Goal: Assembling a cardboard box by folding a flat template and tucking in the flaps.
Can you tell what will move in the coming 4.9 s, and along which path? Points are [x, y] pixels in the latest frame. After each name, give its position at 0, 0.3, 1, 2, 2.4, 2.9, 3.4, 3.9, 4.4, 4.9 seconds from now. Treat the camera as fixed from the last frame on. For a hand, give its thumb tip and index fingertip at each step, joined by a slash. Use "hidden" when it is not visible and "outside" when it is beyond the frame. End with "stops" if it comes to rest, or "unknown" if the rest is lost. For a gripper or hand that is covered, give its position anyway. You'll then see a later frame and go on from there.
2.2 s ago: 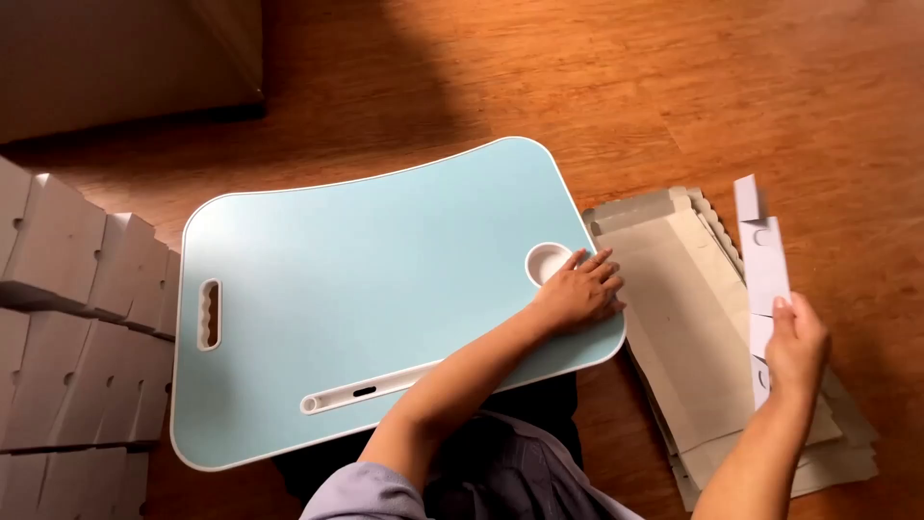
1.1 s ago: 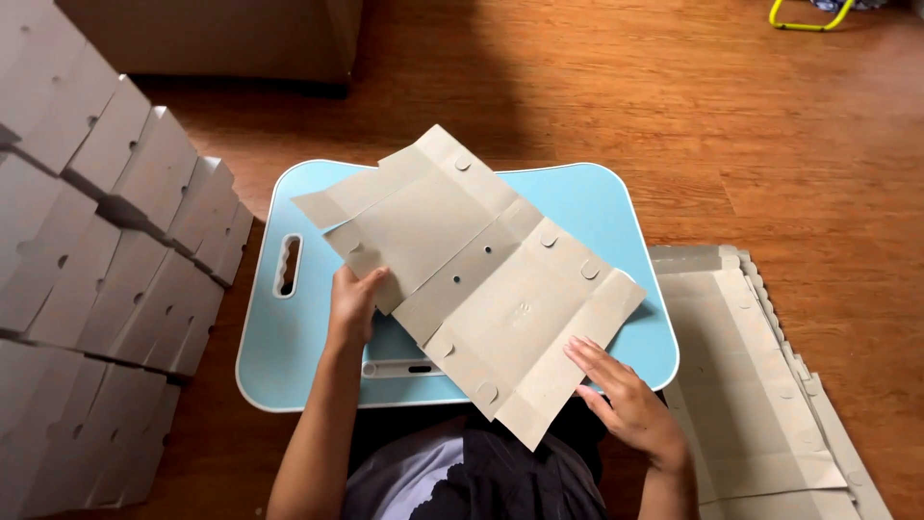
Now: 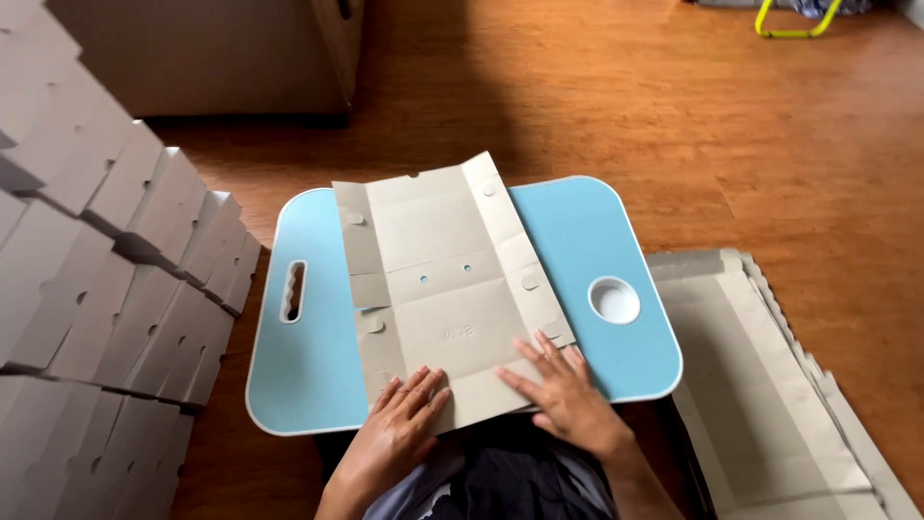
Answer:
white and beige cardboard box template: [449, 286] [465, 288] [474, 294] [475, 294] [474, 293] [474, 293] [480, 320] [486, 327] [483, 320] [482, 314]
left hand: [422, 439]/[447, 393] [415, 430]/[444, 388] [394, 429]/[426, 397] [489, 425]/[491, 365] [480, 427]/[485, 369] [429, 427]/[429, 362] [410, 425]/[428, 404] [401, 367]/[379, 321] [398, 338]/[363, 298] [411, 348]/[413, 301]
right hand: [536, 421]/[495, 367] [546, 425]/[515, 377] [592, 418]/[552, 380] [572, 357]/[586, 330] [468, 438]/[476, 363] [525, 419]/[544, 349] [594, 411]/[567, 387] [604, 350]/[601, 332] [586, 321]/[602, 291] [564, 333]/[590, 296]

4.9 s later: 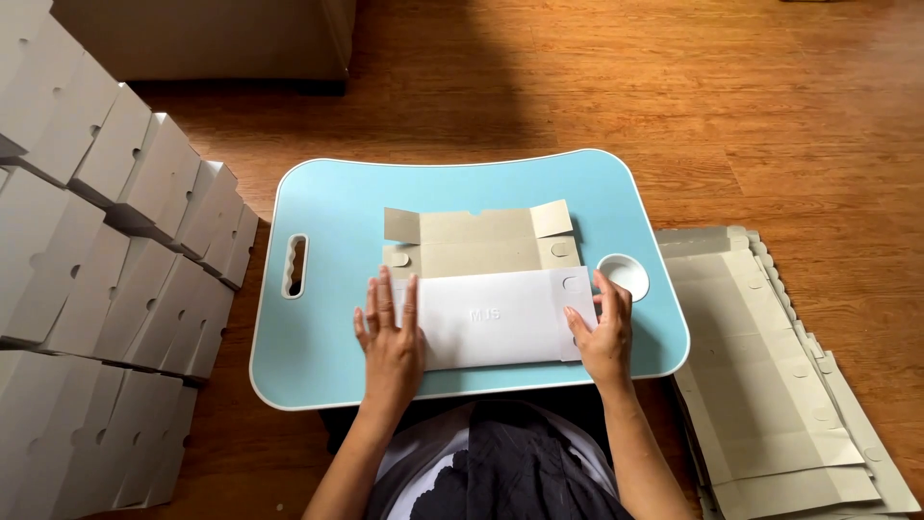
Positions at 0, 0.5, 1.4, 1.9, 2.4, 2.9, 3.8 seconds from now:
left hand: [412, 325]/[415, 278] [502, 354]/[502, 315] stops
right hand: [568, 311]/[596, 275] [507, 332]/[489, 301] [509, 218]/[513, 204] [502, 222]/[505, 198] [493, 226]/[500, 195] [492, 227]/[499, 197] [494, 205]/[510, 195]

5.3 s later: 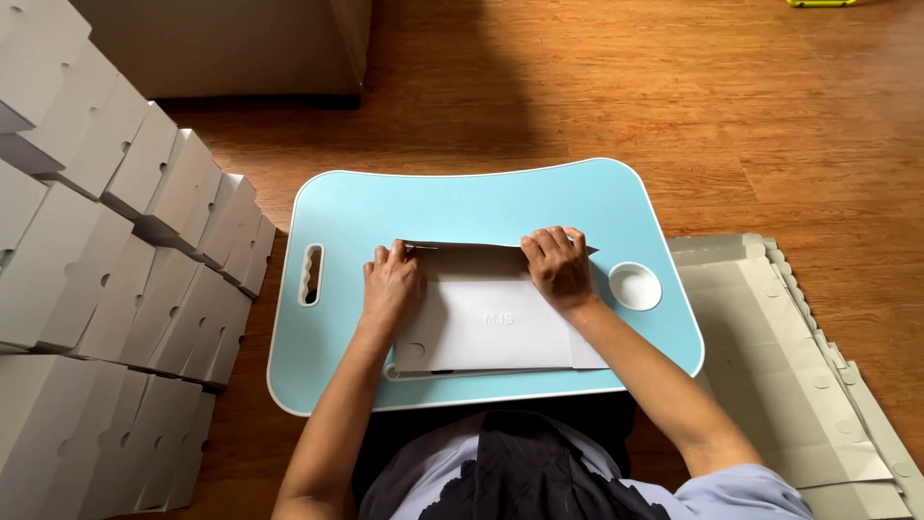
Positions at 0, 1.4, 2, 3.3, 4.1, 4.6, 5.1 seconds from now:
white and beige cardboard box template: [495, 305] [502, 307] [499, 303] [500, 288] stops
left hand: [416, 277]/[412, 272] [459, 277]/[464, 274] [492, 289]/[492, 252] [461, 246]/[452, 215] [482, 255]/[476, 225] [477, 258]/[468, 227] [465, 253]/[456, 223]
right hand: [533, 245]/[527, 247] [535, 269]/[537, 256] [524, 257]/[523, 248] [486, 252]/[491, 222] [524, 233]/[535, 207] [523, 234]/[533, 210] [473, 269]/[468, 241]

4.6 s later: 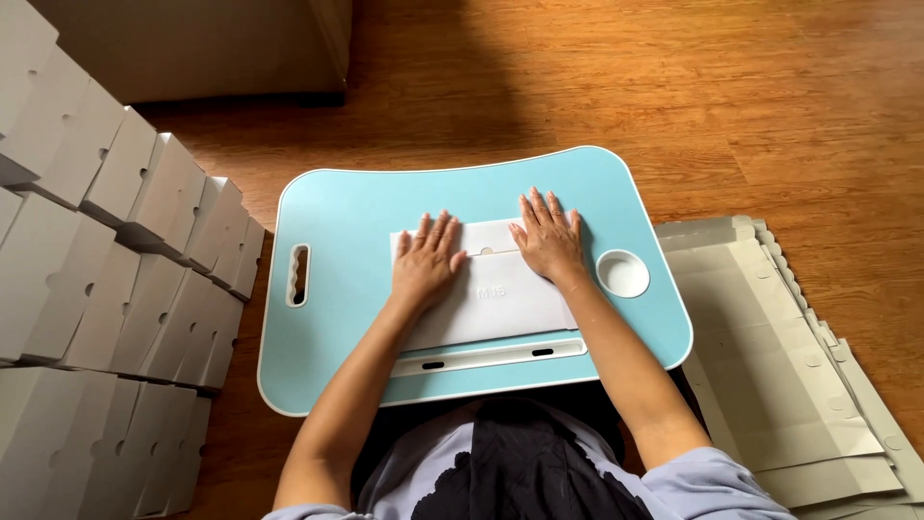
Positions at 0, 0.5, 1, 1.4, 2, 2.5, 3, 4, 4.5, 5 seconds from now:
left hand: [466, 252]/[456, 221] [454, 247]/[443, 217] [450, 247]/[443, 216] [440, 242]/[430, 210] [417, 318]/[398, 268] [387, 311]/[332, 267] [401, 387]/[408, 364] [425, 380]/[406, 333] [401, 388]/[414, 391] [405, 370]/[414, 342]
right hand: [512, 225]/[521, 200] [462, 263]/[456, 235] [529, 225]/[536, 198] [561, 217]/[566, 189] [570, 298]/[577, 262] [598, 298]/[602, 284] [616, 361]/[589, 352] [596, 346]/[608, 320] [618, 364]/[604, 369] [577, 400]/[603, 336]

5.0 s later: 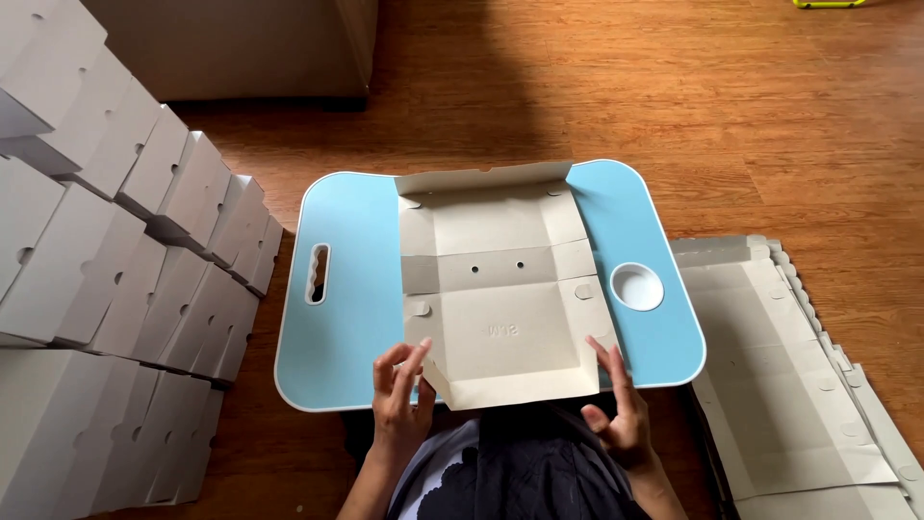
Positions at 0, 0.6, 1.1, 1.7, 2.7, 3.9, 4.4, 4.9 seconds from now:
left hand: [416, 372]/[427, 344] [455, 396]/[474, 381] [488, 408]/[494, 372] [507, 394]/[539, 366] [516, 388]/[556, 365] [518, 389]/[551, 363] [516, 410]/[549, 360] [475, 344]/[484, 317]
right hand: [587, 410]/[614, 347] [585, 385]/[553, 370] [552, 398]/[545, 367] [560, 394]/[549, 371] [596, 329]/[603, 298] [535, 338]/[532, 306] [548, 331]/[533, 301] [537, 330]/[531, 303]

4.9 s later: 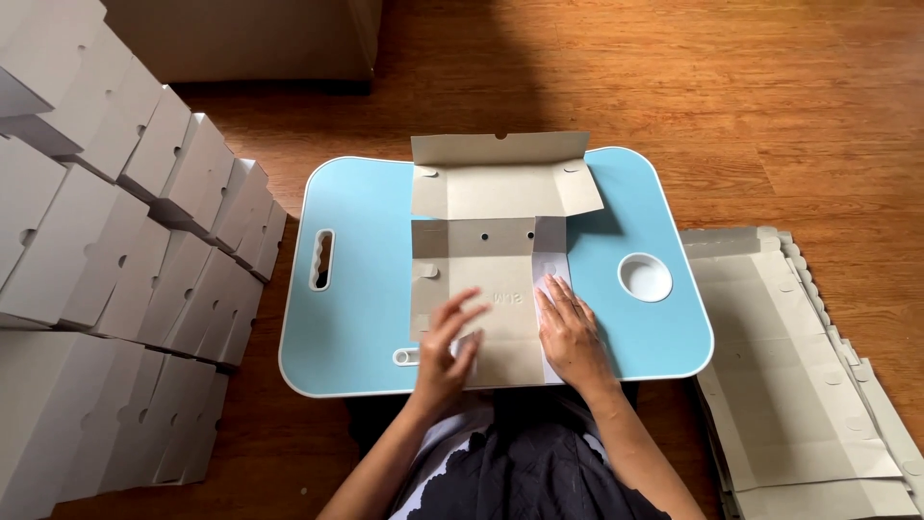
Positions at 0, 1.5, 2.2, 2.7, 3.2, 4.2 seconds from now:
left hand: [479, 332]/[489, 306] [457, 322]/[475, 308] [459, 324]/[477, 297] [458, 322]/[477, 296] [458, 321]/[477, 297] [457, 313]/[437, 263]
right hand: [542, 319]/[536, 292] [540, 320]/[532, 294] [537, 284]/[534, 274] [538, 276]/[588, 232] [536, 273]/[567, 229] [535, 276]/[532, 251]

